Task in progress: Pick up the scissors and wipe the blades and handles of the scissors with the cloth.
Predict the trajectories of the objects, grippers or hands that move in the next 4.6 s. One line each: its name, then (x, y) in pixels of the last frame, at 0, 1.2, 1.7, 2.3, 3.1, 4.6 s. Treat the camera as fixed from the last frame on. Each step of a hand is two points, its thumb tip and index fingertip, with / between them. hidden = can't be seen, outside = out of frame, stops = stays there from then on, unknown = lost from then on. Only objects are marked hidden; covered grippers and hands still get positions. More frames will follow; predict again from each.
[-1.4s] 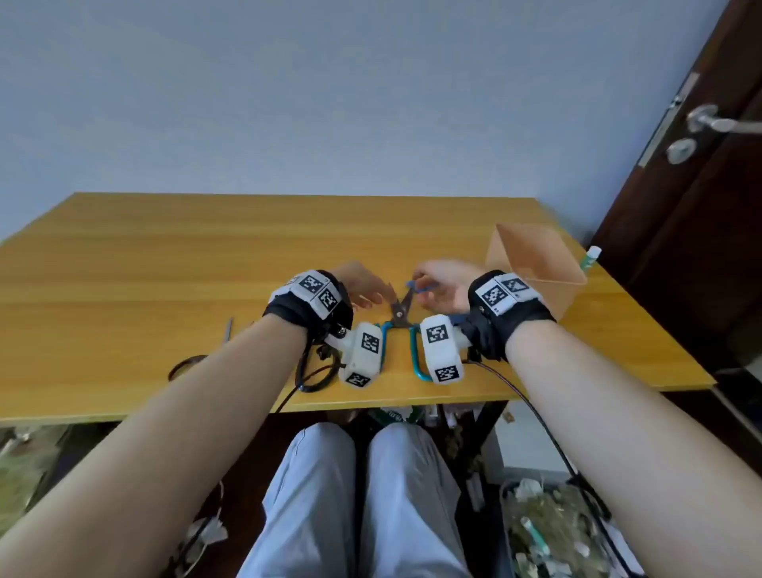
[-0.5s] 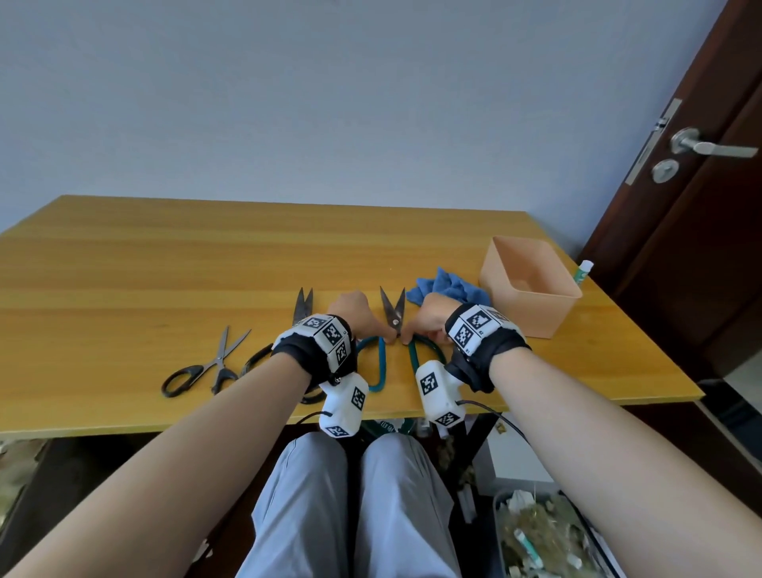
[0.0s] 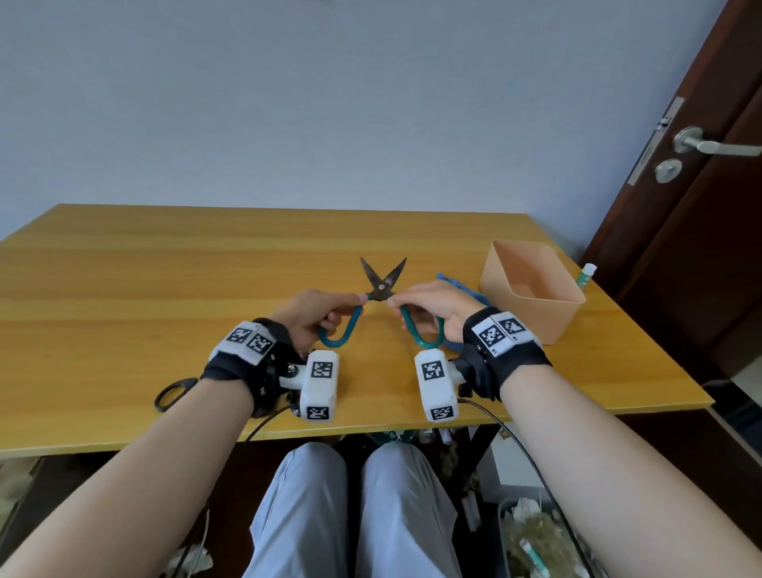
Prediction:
teal-handled scissors: (382, 293) (351, 268) (350, 266) (347, 264) (358, 280) (357, 289)
blue cloth: (462, 288) (435, 297) (437, 298) (399, 260) (386, 282) (378, 304)
left hand: (365, 300)/(362, 310) (326, 274)/(338, 287) (325, 271)/(337, 286) (325, 264)/(334, 280) (338, 275)/(344, 290) (352, 281)/(348, 301)
right hand: (388, 304)/(393, 307) (440, 285)/(452, 291) (462, 273)/(448, 266) (398, 237)/(407, 234) (378, 264)/(383, 256) (371, 272)/(368, 255)

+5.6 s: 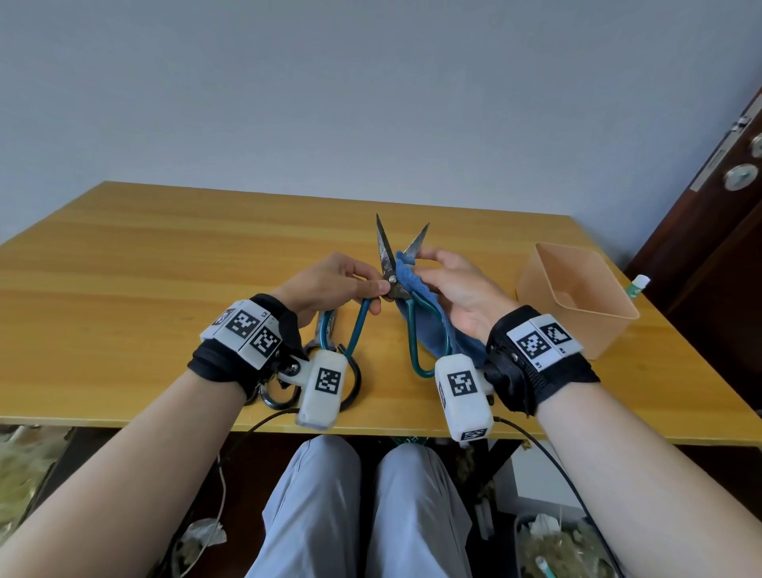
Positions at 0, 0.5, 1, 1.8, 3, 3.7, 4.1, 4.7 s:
teal-handled scissors: (394, 288) (402, 278) (402, 259) (390, 271) (381, 278) (363, 274) (369, 288) (374, 295)
blue cloth: (430, 321) (432, 313) (425, 314) (414, 330) (412, 331) (421, 350) (439, 345) (428, 354)
left hand: (392, 284)/(380, 306) (387, 295)/(376, 297) (380, 253)/(389, 256) (388, 264)/(382, 276) (378, 269)/(376, 281) (358, 268)/(359, 285) (369, 278)/(366, 290) (378, 285)/(374, 296)
right hand: (407, 270)/(404, 255) (422, 266)/(420, 248) (422, 262)/(422, 261) (405, 273)/(409, 266) (403, 274)/(402, 267) (425, 287)/(430, 279) (396, 289)/(404, 281) (383, 302)/(398, 287)

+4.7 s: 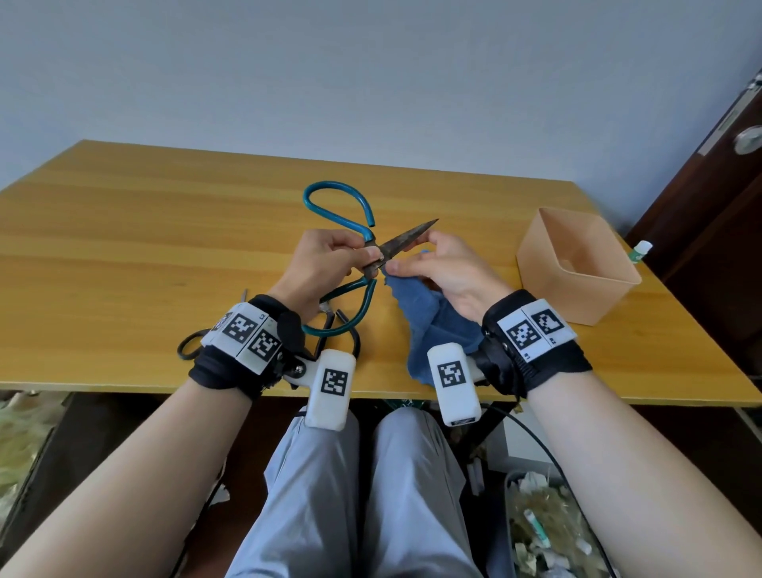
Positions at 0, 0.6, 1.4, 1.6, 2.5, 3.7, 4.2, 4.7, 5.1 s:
teal-handled scissors: (374, 259) (364, 253) (373, 257) (377, 262) (379, 268) (368, 275) (375, 272) (380, 276) (365, 274)
blue cloth: (429, 319) (439, 303) (427, 312) (428, 314) (432, 317) (441, 318) (427, 318) (427, 323) (433, 315)
left hand: (378, 248)/(374, 260) (364, 242)/(362, 257) (373, 247)/(370, 258) (377, 251)/(370, 260) (381, 258)/(375, 266) (370, 265)/(368, 278) (377, 264)/(371, 273) (379, 268)/(373, 274) (366, 263)/(362, 273)
right hand: (383, 265)/(398, 251) (419, 239)/(429, 229) (398, 250)/(395, 256) (391, 264)/(401, 264) (392, 282)/(419, 259) (414, 276)/(435, 262) (388, 284)/(406, 267) (392, 289)/(413, 268) (416, 269)/(424, 252)

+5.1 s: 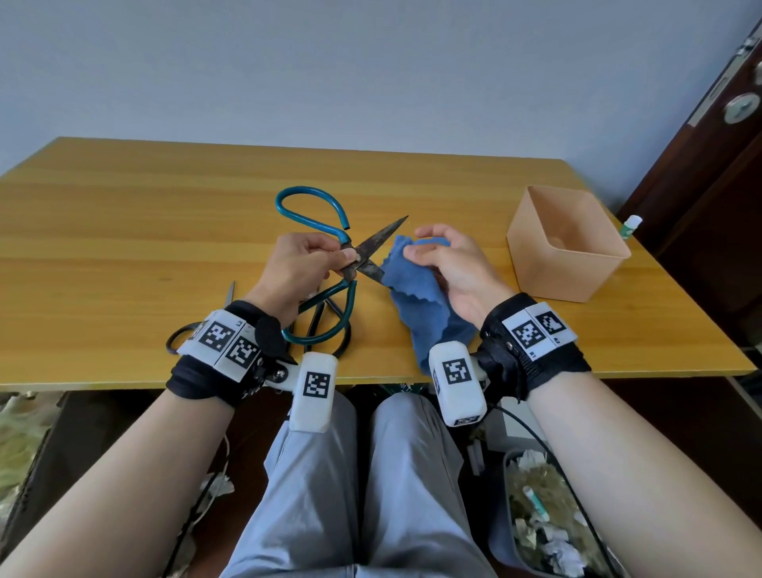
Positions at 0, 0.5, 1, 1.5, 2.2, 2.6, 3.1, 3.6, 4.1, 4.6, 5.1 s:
teal-handled scissors: (352, 260) (357, 258) (360, 261) (350, 258) (353, 256) (362, 251) (347, 246) (369, 252) (370, 252) (361, 260) (355, 290)
blue cloth: (423, 298) (413, 306) (416, 305) (421, 297) (414, 301) (408, 287) (417, 285) (401, 293) (403, 290) (397, 294) (423, 280)
left hand: (353, 248)/(349, 258) (358, 249)/(353, 256) (361, 250)/(356, 258) (351, 249)/(349, 259) (352, 248)/(353, 260) (356, 246)/(359, 260) (342, 241)/(348, 252) (364, 246)/(358, 257) (364, 244)/(352, 257) (360, 254)/(342, 268) (355, 283)/(340, 304)
right hand: (404, 252)/(411, 235) (382, 270)/(390, 242) (376, 271)/(383, 242) (399, 246)/(407, 230) (394, 257)/(401, 240) (407, 251)/(401, 240) (416, 248)/(402, 246) (388, 247)/(400, 235) (394, 248)/(401, 244) (398, 255)/(405, 246) (389, 291)/(404, 276)

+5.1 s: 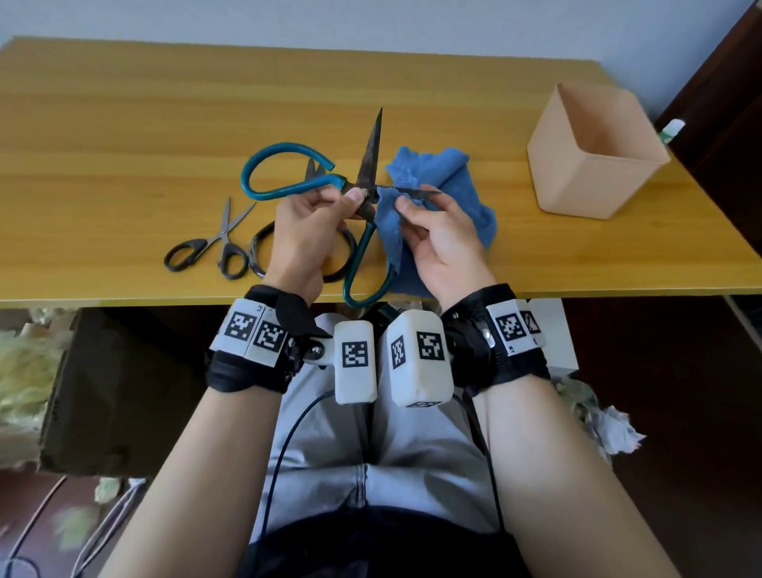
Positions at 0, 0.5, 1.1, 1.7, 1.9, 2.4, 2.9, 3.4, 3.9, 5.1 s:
teal-handled scissors: (361, 199) (356, 202) (337, 195) (343, 202) (342, 207) (348, 207) (348, 212) (345, 210) (345, 210) (351, 200)
blue cloth: (435, 191) (431, 189) (417, 206) (425, 215) (433, 197) (407, 211) (407, 211) (408, 215) (412, 213) (406, 222)
left hand: (361, 192)/(345, 213) (353, 199)/(338, 217) (326, 189)/(316, 203) (338, 196)/(327, 215) (338, 200)/(329, 215) (344, 202)/(339, 212) (345, 204)/(341, 214) (343, 204)/(340, 215) (338, 202)/(335, 211) (346, 190)/(332, 207)
right hand: (397, 203)/(414, 188) (394, 202)/(408, 187) (436, 174)/(457, 167) (421, 219)/(435, 178) (440, 167)/(447, 146) (398, 209)/(393, 171) (401, 222)/(393, 185) (398, 221)/(395, 188) (424, 218)/(419, 188) (394, 201)/(405, 175)

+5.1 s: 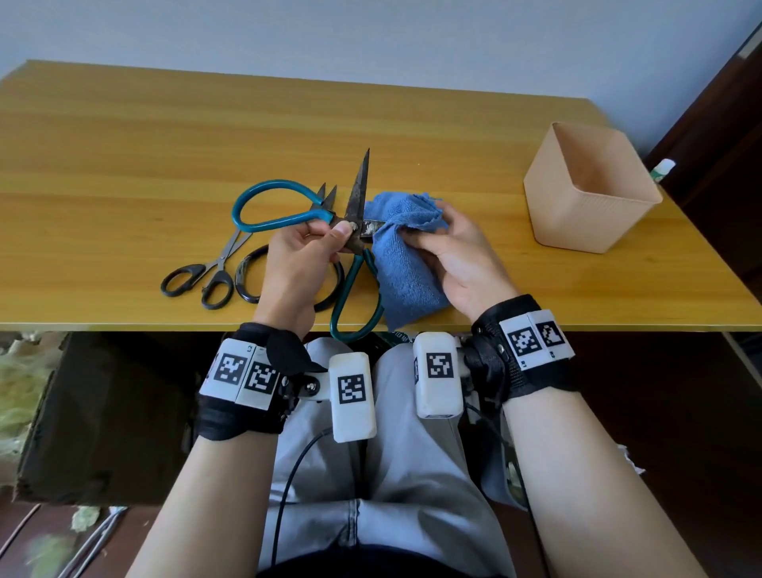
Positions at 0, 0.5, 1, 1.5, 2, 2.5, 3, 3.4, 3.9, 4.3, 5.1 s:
teal-handled scissors: (351, 231) (352, 234) (353, 236) (352, 235) (323, 223) (352, 223) (365, 226) (363, 224) (359, 223) (365, 229) (357, 226)
blue cloth: (405, 253) (404, 256) (406, 261) (406, 261) (429, 234) (401, 247) (404, 246) (407, 247) (405, 244) (406, 245) (397, 245)
left hand: (347, 221)/(332, 239) (350, 225)/(337, 240) (351, 227)/(338, 240) (347, 227)/(335, 238) (318, 217)/(313, 232) (345, 214)/(332, 234) (361, 217)/(348, 234) (358, 214)/(347, 232) (356, 214)/(345, 229) (362, 220)/(349, 238) (355, 216)/(342, 235)
right hand: (394, 233)/(404, 207) (396, 237)/(405, 203) (402, 242)/(401, 202) (397, 238)/(406, 206) (437, 207)/(442, 201) (396, 241)/(404, 213) (401, 234)/(393, 216) (405, 236)/(401, 220) (401, 229)/(400, 207) (400, 225)/(411, 208) (390, 231)/(388, 219)

